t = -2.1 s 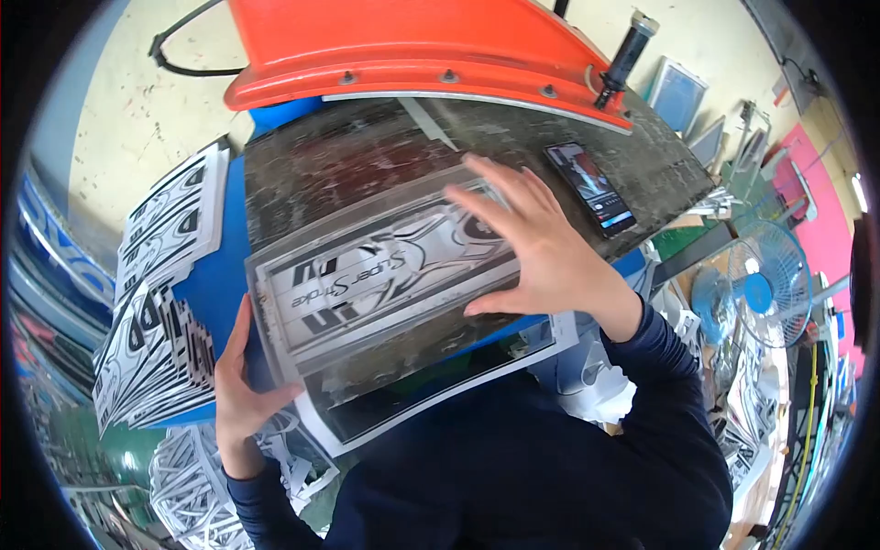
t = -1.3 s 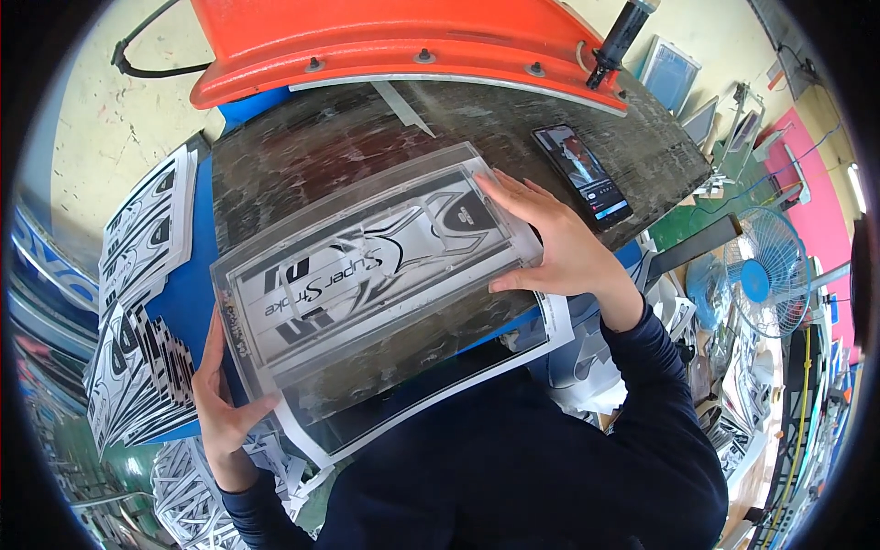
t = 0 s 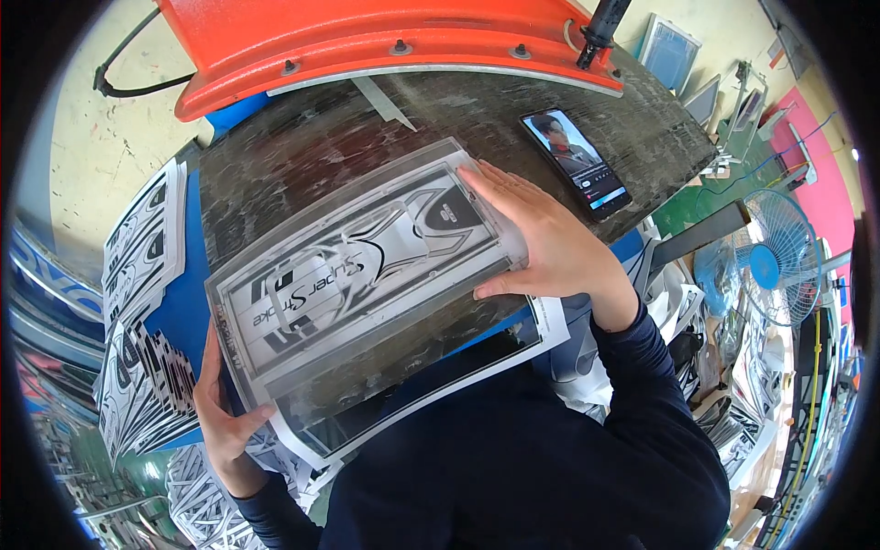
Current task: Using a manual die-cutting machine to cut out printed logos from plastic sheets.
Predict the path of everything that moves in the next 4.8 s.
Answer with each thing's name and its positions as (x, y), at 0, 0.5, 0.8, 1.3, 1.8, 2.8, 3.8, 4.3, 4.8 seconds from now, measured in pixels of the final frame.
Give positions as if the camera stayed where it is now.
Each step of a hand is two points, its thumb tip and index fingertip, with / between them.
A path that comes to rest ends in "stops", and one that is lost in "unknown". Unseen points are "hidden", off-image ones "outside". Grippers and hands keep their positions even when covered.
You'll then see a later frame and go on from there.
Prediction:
right hand: (481, 295)/(466, 167) (481, 296)/(464, 169) (481, 295)/(466, 169) (481, 295)/(464, 170) (486, 293)/(465, 169) (477, 296)/(459, 171) (499, 285)/(482, 162) (504, 285)/(480, 167) (488, 295)/(466, 169)

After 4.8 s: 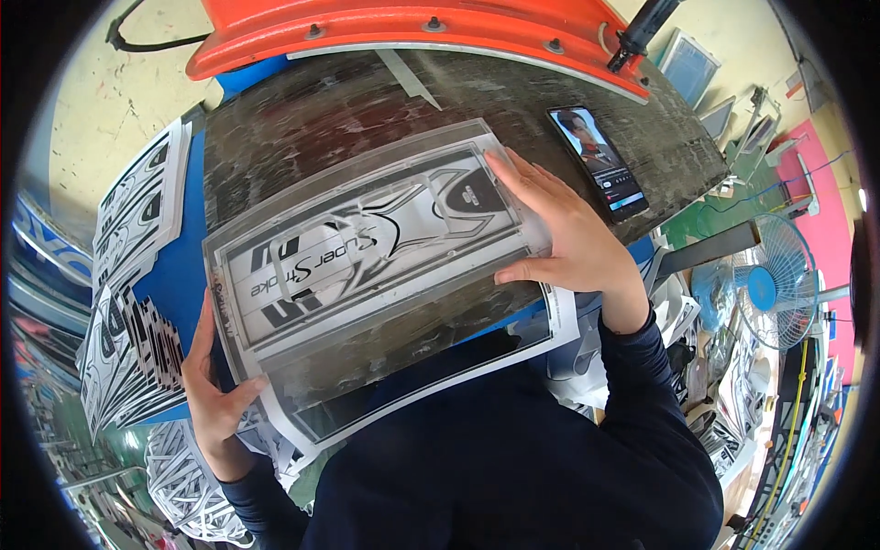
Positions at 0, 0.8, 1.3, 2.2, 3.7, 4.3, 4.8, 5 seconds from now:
red press swing arm with handles: (413, 22) (413, 22) (413, 22) (398, 0) (307, 199) (348, 190) (397, 77) (388, 55)
left hand: (268, 381)/(214, 291) (267, 379)/(210, 289) (217, 390)/(181, 284) (227, 382)/(149, 286) unknown
right hand: (499, 286)/(491, 154) (497, 284)/(485, 159) (648, 20)/(665, 13) (646, 8)/(643, 22) (612, 45)/(682, 13) (650, 20)/outside (652, 6)/outside (743, 43)/outside

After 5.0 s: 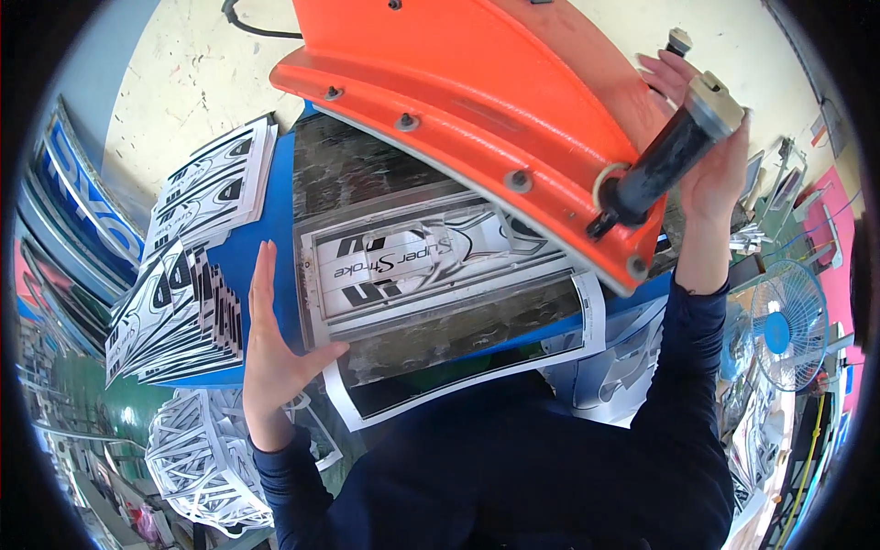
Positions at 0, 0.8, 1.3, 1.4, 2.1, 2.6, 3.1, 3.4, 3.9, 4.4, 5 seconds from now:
clear acrylic cutting die: (433, 258) (433, 258) (433, 258) (436, 256) (431, 243) (529, 106) (601, 135) (595, 132) (563, 116) (591, 122) (609, 118)
red press swing arm with handles: (481, 103) (482, 47) (442, 50) stops
cut-out SuperStroke logo piece: (433, 258) (433, 258) (433, 258) (433, 258) (433, 258) (433, 258) (448, 254) (451, 251) (467, 247) (379, 163) (62, 299)
left hand: (353, 347)/(264, 246) (351, 353)/(277, 254) (351, 357)/(279, 256) (353, 355)/(279, 255) (347, 360)/(273, 253) (426, 280)/(418, 215) (465, 305)/(453, 227) (458, 290)/(458, 239) (451, 283)/(466, 259) (334, 192)/(326, 200) (84, 341)/(76, 332)
right hand: (741, 99)/(666, 57) (665, 56)/(667, 67) (484, 304)/(489, 232) (476, 318)/(483, 246) (478, 304)/(483, 241) (582, 233)/(555, 191) (625, 221)/(577, 176) (624, 221)/(578, 179) (606, 220)/(566, 183) (618, 218)/(573, 179) (664, 212)/(612, 172)

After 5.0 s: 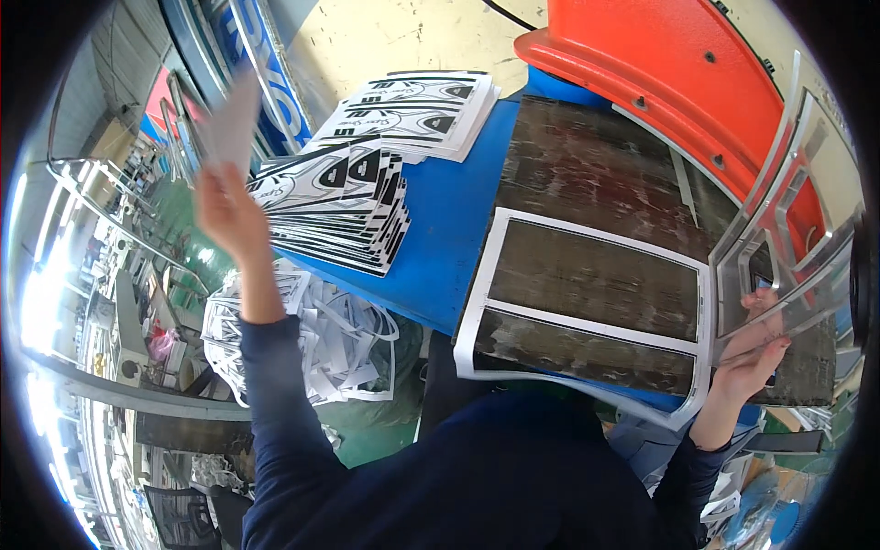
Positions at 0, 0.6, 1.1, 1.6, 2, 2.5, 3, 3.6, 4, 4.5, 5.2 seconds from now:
clear acrylic cutting die: (784, 241) (789, 237) (772, 262) (792, 234) (792, 238) (772, 176) (749, 158) (719, 188) (656, 251) (623, 305) (619, 303)
printed sheet with cut-out window (border frame): (588, 322) (578, 333) (238, 342) hidden hidden hidden hidden hidden hidden hidden hidden
cut-out SuperStroke logo piece: (234, 124) (310, 180) stops
printed sheet with two SuperStroke logos: (413, 110) (413, 110) (413, 110) (413, 110) (423, 106) (434, 102) (499, 65) (600, 260) (649, 271) (643, 280) (643, 280)
left hand: (229, 172)/(224, 160) (467, 332)/(481, 303) (174, 298)/(161, 290) (427, 117)/(423, 109) (433, 155)/(442, 134) (428, 131)/(436, 120) (484, 50)/(485, 39) (533, 311)/(586, 296) (584, 363)/(623, 329) (487, 345)/(451, 216) (488, 342)/(488, 238)
right hand: (786, 349)/(766, 290) (791, 360)/(778, 296) (800, 348)/(785, 290) (772, 361)/(761, 304) (738, 352)/(741, 304) (734, 343)/(740, 305) (725, 343)/(734, 303) (702, 368)/(739, 313) (645, 368)/(699, 316) (620, 370)/(654, 326) (660, 384)/(726, 294)

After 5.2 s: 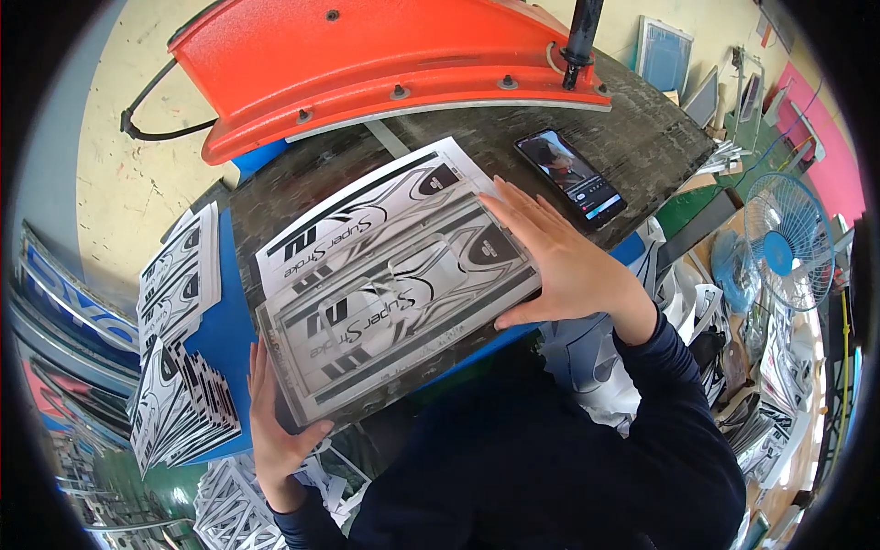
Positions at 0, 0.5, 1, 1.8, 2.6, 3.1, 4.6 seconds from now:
clear acrylic cutting die: (399, 302) (390, 308) (406, 304) (407, 309) (405, 306) (407, 308) (383, 312)

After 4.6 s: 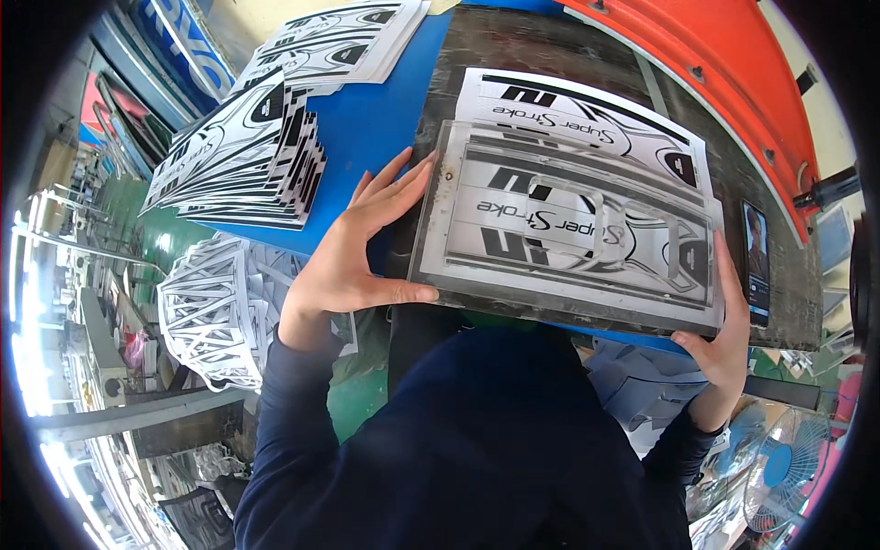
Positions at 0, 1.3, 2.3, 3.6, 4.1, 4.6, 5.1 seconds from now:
clear acrylic cutting die: (577, 231) (588, 246) (583, 247) (586, 236) stops
red press swing arm with handles: (729, 76) (729, 76) (729, 76) (681, 38) (683, 32) (691, 72) (695, 159)
left hand: (432, 307)/(434, 168) (415, 303)/(409, 170) (411, 312)/(412, 176) (373, 278)/(372, 128) unknown

